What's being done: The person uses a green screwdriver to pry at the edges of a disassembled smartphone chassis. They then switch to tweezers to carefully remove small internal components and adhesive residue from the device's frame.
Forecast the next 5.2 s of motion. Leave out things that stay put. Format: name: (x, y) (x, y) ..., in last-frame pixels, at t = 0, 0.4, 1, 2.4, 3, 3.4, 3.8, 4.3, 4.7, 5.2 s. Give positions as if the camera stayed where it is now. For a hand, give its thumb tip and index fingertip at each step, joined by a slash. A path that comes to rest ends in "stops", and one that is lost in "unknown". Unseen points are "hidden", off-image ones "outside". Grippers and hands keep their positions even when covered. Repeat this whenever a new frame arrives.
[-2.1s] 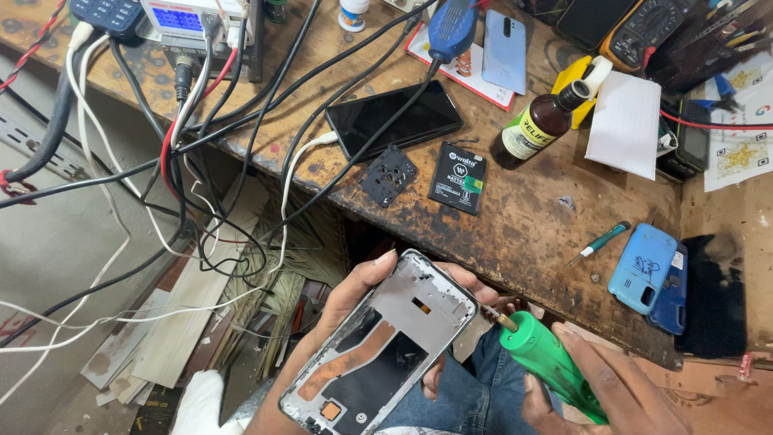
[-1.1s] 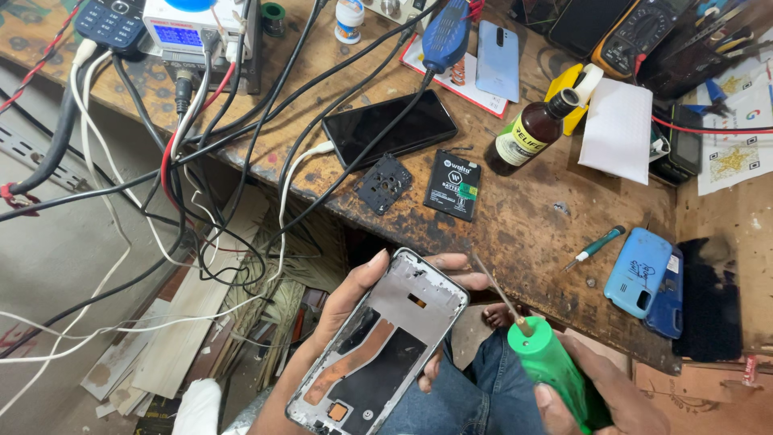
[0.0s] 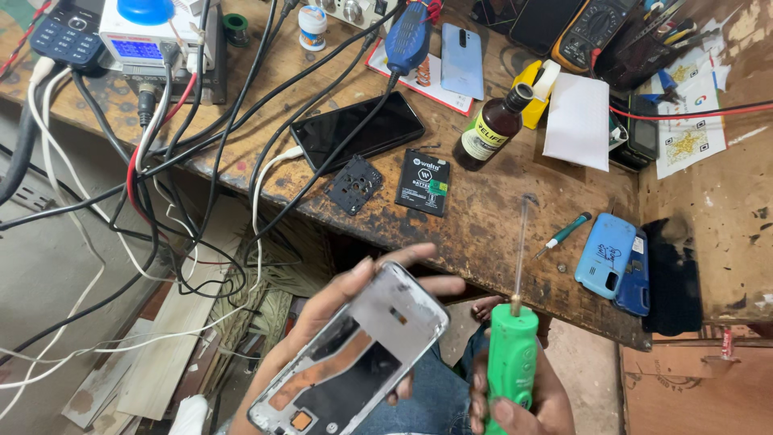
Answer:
disassembled smartphone chassis: (350, 355) (351, 397) (341, 406) (349, 161) (347, 164) (348, 165) (337, 172) (329, 188) (332, 188) (362, 176)
green electric screwdriver: (512, 353) (485, 331) (557, 322) (412, 342) (410, 342) (414, 341) (400, 354) (400, 349) (405, 340) (444, 325)
left hand: (364, 253)/(433, 252) (406, 320)/(441, 307) (406, 339)/(445, 318) (304, 179)/(387, 161) (305, 190)/(384, 166) (305, 191)/(387, 166) (298, 216)/(373, 163) (305, 240)/(349, 164) (303, 239)/(350, 164) (302, 206)/(375, 155)
right hand: (495, 389)/(490, 326) (448, 355)/(472, 298) (498, 317)/(542, 285) (418, 359)/(416, 324) (416, 354)/(421, 324) (419, 355)/(419, 324) (407, 361)/(407, 330) (407, 360)/(399, 336) (409, 347)/(403, 323) (439, 336)/(447, 311)

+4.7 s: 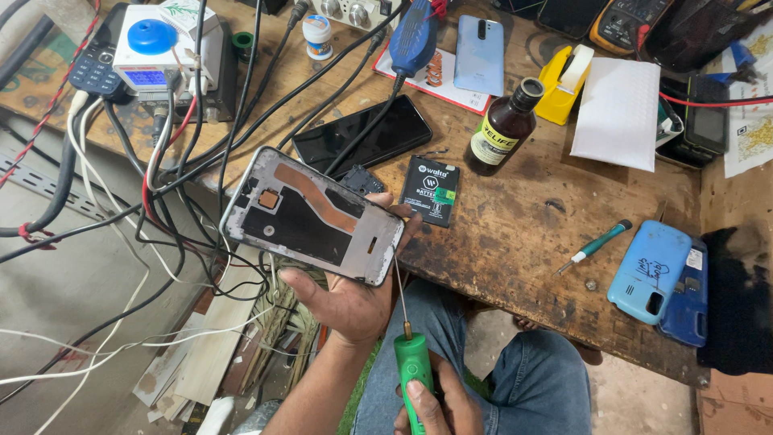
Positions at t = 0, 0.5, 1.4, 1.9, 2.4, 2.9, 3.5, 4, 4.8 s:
disassembled smartphone chassis: (313, 216) (345, 202) (351, 200) (351, 201) (355, 199) stops
green electric screwdriver: (414, 367) (457, 354) (472, 351) (471, 350) (471, 342) (470, 338) (468, 335) (466, 327) (467, 328)
left hand: (276, 275)/(339, 187) (272, 241)/(366, 176) (279, 240)/(380, 190) (275, 238)/(384, 189) (282, 233)/(385, 186) (282, 229)/(386, 190) (285, 229)/(389, 189) (286, 231)/(390, 192) (287, 232)/(393, 195)
right hand: (415, 377)/(416, 347) (448, 368)/(464, 337) (458, 363)/(482, 329) (457, 362)/(479, 327) (456, 351)/(479, 317) (454, 347)/(477, 309) (453, 344)/(476, 307) stops

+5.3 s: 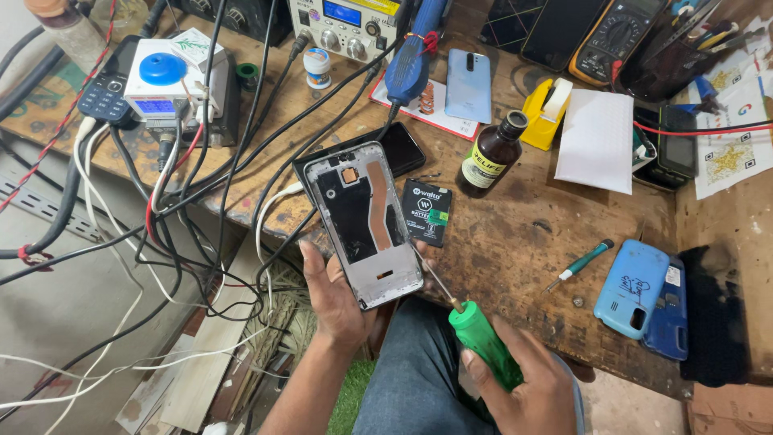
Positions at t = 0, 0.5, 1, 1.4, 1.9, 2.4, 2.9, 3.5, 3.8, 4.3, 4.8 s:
disassembled smartphone chassis: (364, 225) (365, 225) (368, 225) (370, 227) (375, 229) (377, 232) (382, 234) (363, 229) (359, 227) stops
green electric screwdriver: (481, 340) (482, 340) (478, 335) (475, 325) (474, 308) (475, 286) (485, 278) (600, 274) (516, 257) (503, 248) (503, 248)
light blue phone cover with scribbles: (633, 288) (633, 288) (633, 288) (633, 288) (633, 288) (633, 288) (633, 288) (633, 288) (633, 288) (633, 288) (617, 264)
left hand: (295, 248)/(395, 224) (297, 246)/(391, 221) (302, 244)/(394, 225) (301, 245)/(392, 231) (307, 253)/(397, 236) (307, 255)/(399, 232) (307, 256)/(405, 234) (292, 248)/(392, 225) (294, 244)/(387, 229) (290, 248)/(373, 224) (295, 246)/(379, 220)
right hand: (466, 354)/(497, 318) (473, 356)/(500, 319) (465, 346)/(494, 317) (460, 337)/(485, 305) (459, 321)/(486, 292) (460, 300)/(487, 271) (468, 291)/(495, 256) (608, 260)/(624, 236) (509, 246)/(542, 229) (627, 225)/(635, 226) (717, 177)/(716, 181)

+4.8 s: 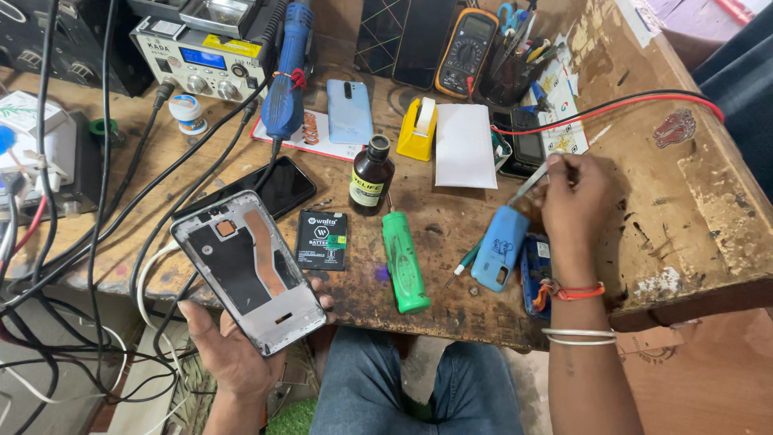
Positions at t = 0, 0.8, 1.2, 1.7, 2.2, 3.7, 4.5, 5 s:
disassembled smartphone chassis: (249, 272) (276, 296) (300, 375) (303, 379) (295, 383) (307, 384) (296, 395) (293, 392)
metal tweezers: (531, 182) (544, 198) (381, 320) (348, 346) (333, 339) (371, 330) (380, 331) (345, 318)
left hand: (179, 310)/(276, 259) (218, 305)/(304, 279) (252, 376)/(307, 336) (250, 382)/(301, 348) (246, 384)/(300, 346) (263, 393)/(313, 371) (245, 396)/(309, 369) (244, 396)/(308, 368)
right hand: (553, 159)/(555, 162) (523, 190)/(530, 184) (375, 317)/(383, 300) (326, 339)/(333, 317) (300, 341)/(315, 319) (338, 324)/(352, 317) (343, 323)/(345, 305) (308, 320)/(311, 299)

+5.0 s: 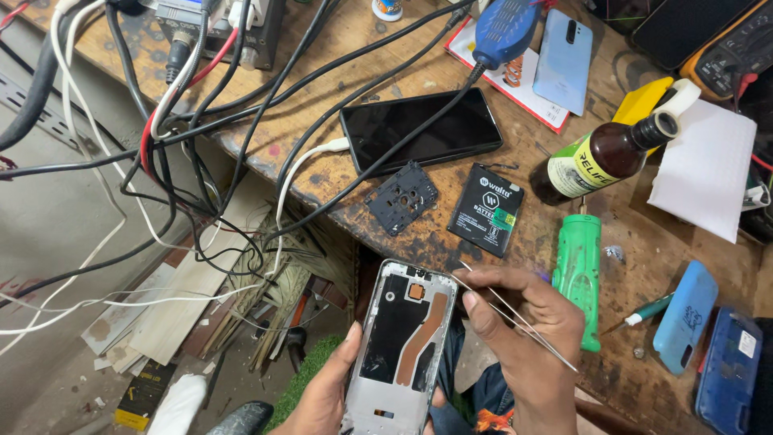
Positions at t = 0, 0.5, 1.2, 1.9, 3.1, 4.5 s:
metal tweezers: (517, 319) (513, 308) (501, 306) (510, 310) (515, 310) (531, 315)
right hand: (469, 296)/(475, 272) (460, 291)/(463, 272) (450, 290)/(453, 271) (461, 294)/(466, 277) (463, 293)/(469, 274) (478, 293)/(482, 279)

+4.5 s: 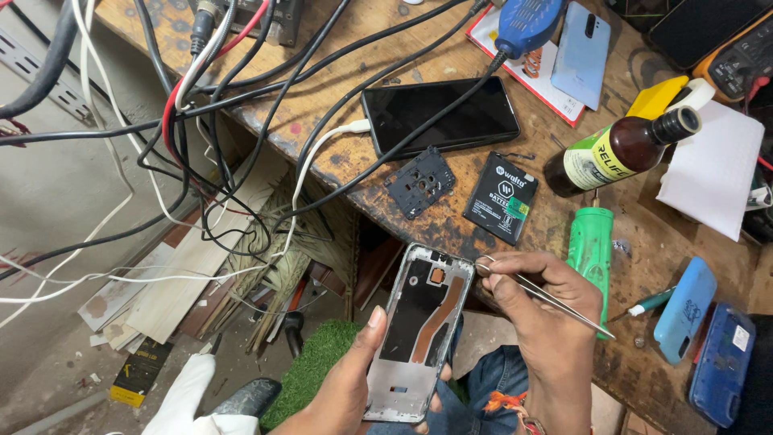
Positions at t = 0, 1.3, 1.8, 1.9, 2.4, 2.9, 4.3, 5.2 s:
metal tweezers: (547, 298) (536, 340) (533, 327) (530, 342) (518, 358) (524, 336) (543, 303) (551, 309)
left hand: (375, 310)/(426, 324) (372, 323)/(433, 330) (369, 331)/(426, 327) (370, 331)/(428, 328) (369, 327)/(435, 334) (370, 328)/(432, 335) (381, 288)/(449, 323) (389, 292)/(443, 317)
right hand: (495, 277)/(499, 263) (490, 304)/(492, 290) (490, 302)/(496, 286) (484, 307)/(491, 292) (479, 325)/(484, 310) (482, 306)/(488, 290) (502, 275)/(502, 261) (501, 278)/(504, 264)

